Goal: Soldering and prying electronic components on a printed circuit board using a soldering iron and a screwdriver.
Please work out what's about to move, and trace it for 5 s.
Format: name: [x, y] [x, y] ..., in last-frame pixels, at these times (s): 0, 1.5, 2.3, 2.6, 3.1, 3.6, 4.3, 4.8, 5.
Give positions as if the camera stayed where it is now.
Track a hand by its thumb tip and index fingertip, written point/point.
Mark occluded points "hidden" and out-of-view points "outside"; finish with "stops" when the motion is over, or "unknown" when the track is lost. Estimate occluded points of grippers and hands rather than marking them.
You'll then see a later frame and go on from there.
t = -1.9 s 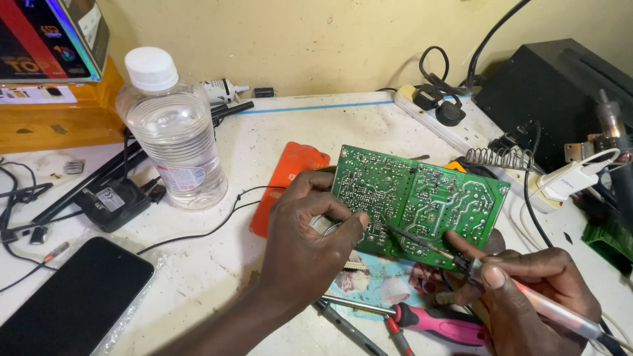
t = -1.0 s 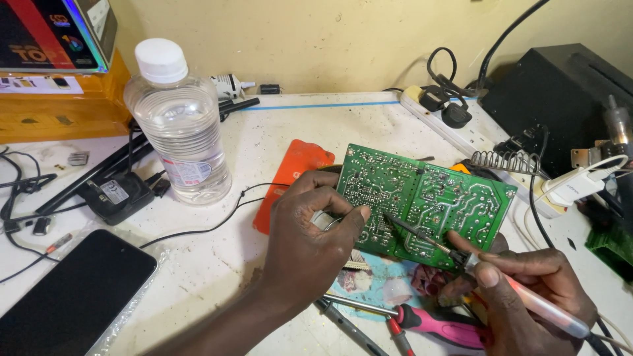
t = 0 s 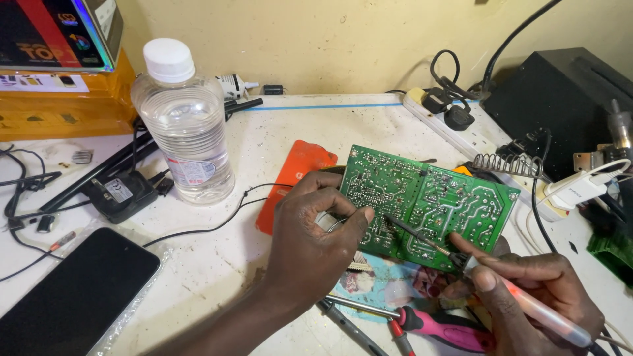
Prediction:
soldering iron with translucent handle: [500, 284] [488, 295] [490, 298] [492, 297] [486, 296] [485, 297] [488, 297] [486, 296] [498, 297]
small spool of solder wire: [327, 222] [332, 230] stops
right hand: [476, 262]/[484, 270] [473, 303]/[485, 279] [472, 296]/[454, 277] [477, 298]/[468, 269] [473, 296]/[476, 278] [469, 293]/[486, 287] [468, 288]/[481, 288] [467, 285]/[478, 287] [485, 282]/[493, 285]

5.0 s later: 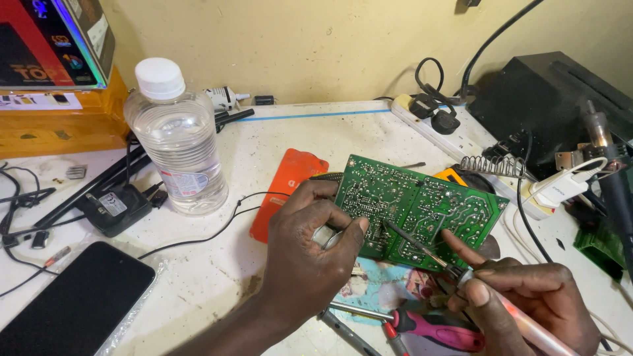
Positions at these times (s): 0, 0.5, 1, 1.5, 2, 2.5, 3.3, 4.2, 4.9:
soldering iron with translucent handle: [485, 294] [476, 295] [479, 295] [477, 304] [457, 321] [451, 319] [455, 315] [461, 311] [462, 312]
right hand: [472, 280]/[480, 283] [458, 286]/[467, 286] [461, 285]/[473, 287] [460, 301]/[477, 288] [439, 308]/[452, 302] [435, 306]/[446, 300] [434, 308]/[448, 294] [440, 302]/[447, 290] [443, 302]/[451, 290]

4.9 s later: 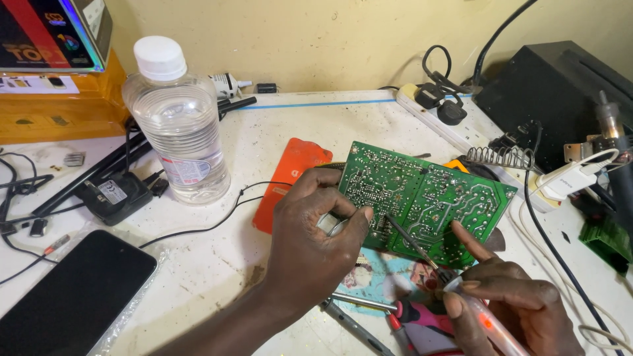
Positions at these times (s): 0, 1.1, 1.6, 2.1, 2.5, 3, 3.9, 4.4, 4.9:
green printed circuit board: [420, 205] [419, 204] [421, 205] [419, 204] [418, 205] [414, 203] [421, 210] [402, 203] [379, 184]
soldering iron with translucent handle: [470, 306] [466, 306] [476, 313] [526, 293] [614, 278] [629, 269] [519, 234] [527, 224] [470, 284]
small spool of solder wire: [330, 223] [329, 223] [330, 222] [321, 215] [308, 206] [305, 202] hidden hidden hidden
left hand: [368, 210]/[355, 225] [368, 210]/[354, 227] [368, 210]/[354, 226] [363, 204]/[352, 225] [349, 193]/[339, 216] [344, 191]/[333, 215] [379, 199]/[349, 150] [363, 189]/[328, 183] [338, 169]/[312, 167]
right hand: [450, 295]/[459, 282] [448, 299]/[460, 283] [458, 304]/[467, 297] [510, 281]/[520, 275] [606, 259]/[616, 257] [615, 246]/[621, 249] [481, 222]/[501, 199] [497, 210]/[509, 187] [452, 282]/[466, 261]

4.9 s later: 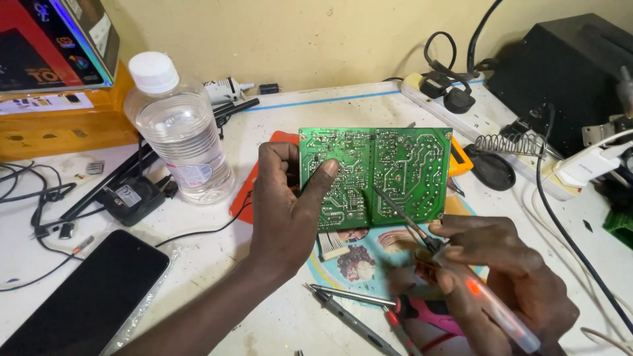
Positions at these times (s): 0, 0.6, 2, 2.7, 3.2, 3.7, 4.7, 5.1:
soldering iron with translucent handle: [462, 275] [436, 279] [458, 263] [527, 247] [485, 254] [472, 262] [492, 268] [483, 255]
left hand: [332, 165]/[308, 164] [332, 167]/[306, 165] [331, 168]/[304, 167] [332, 167]/[305, 163] [342, 176]/[310, 173] [345, 178]/[312, 175] [336, 169]/[304, 165] [336, 171]/[306, 154]
right hand: [445, 273]/[459, 252] [410, 280]/[423, 262] [432, 267]/[445, 248] [502, 235]/[511, 230] [469, 248]/[486, 245] [451, 254]/[468, 254] [469, 248]/[488, 250] [455, 259]/[472, 243]

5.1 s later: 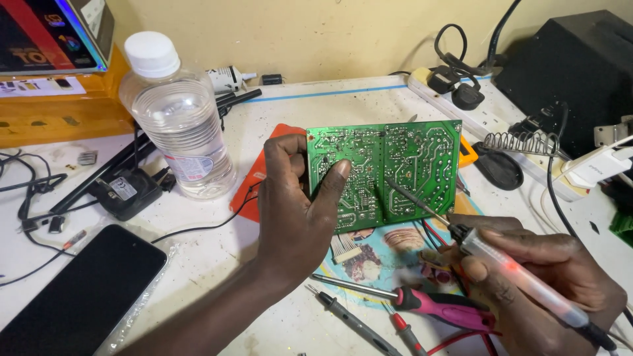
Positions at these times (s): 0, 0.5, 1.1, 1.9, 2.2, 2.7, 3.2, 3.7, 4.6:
soldering iron with translucent handle: [497, 258] [478, 260] [473, 259] [476, 269] [477, 264] [475, 261] [478, 258] [471, 278] [464, 279]
right hand: [467, 262]/[485, 245] [465, 255]/[473, 247] [460, 250]/[470, 247] [451, 257]/[468, 250] [457, 257]/[472, 251] [457, 250]/[472, 247] [464, 249]/[474, 248] [443, 275]/[455, 266] [435, 271]/[451, 261]

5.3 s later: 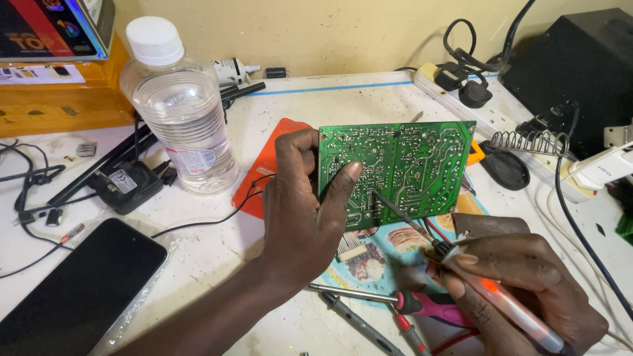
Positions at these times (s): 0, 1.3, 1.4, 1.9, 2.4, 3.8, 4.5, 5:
green printed circuit board: [394, 175] [396, 175] [397, 174] [389, 171] [369, 177] [414, 185] [391, 191] [386, 191]
soldering iron with translucent handle: [477, 276] [485, 279] [487, 278] [530, 253] [609, 223] [604, 303] [587, 296] outside
left hand: [357, 167]/[322, 148] [356, 167]/[324, 147] [358, 167]/[323, 145] [351, 162]/[317, 142] [331, 166]/[282, 148] [419, 222]/[425, 195] [511, 293]/[489, 256] [508, 292]/[489, 253]
right hand: [446, 273]/[465, 259] [451, 279]/[467, 260] [456, 279]/[472, 260] [506, 244]/[517, 229] [587, 203]/[596, 197] [579, 285]/[583, 279] [563, 281]/[560, 284] [615, 277]/[616, 286]

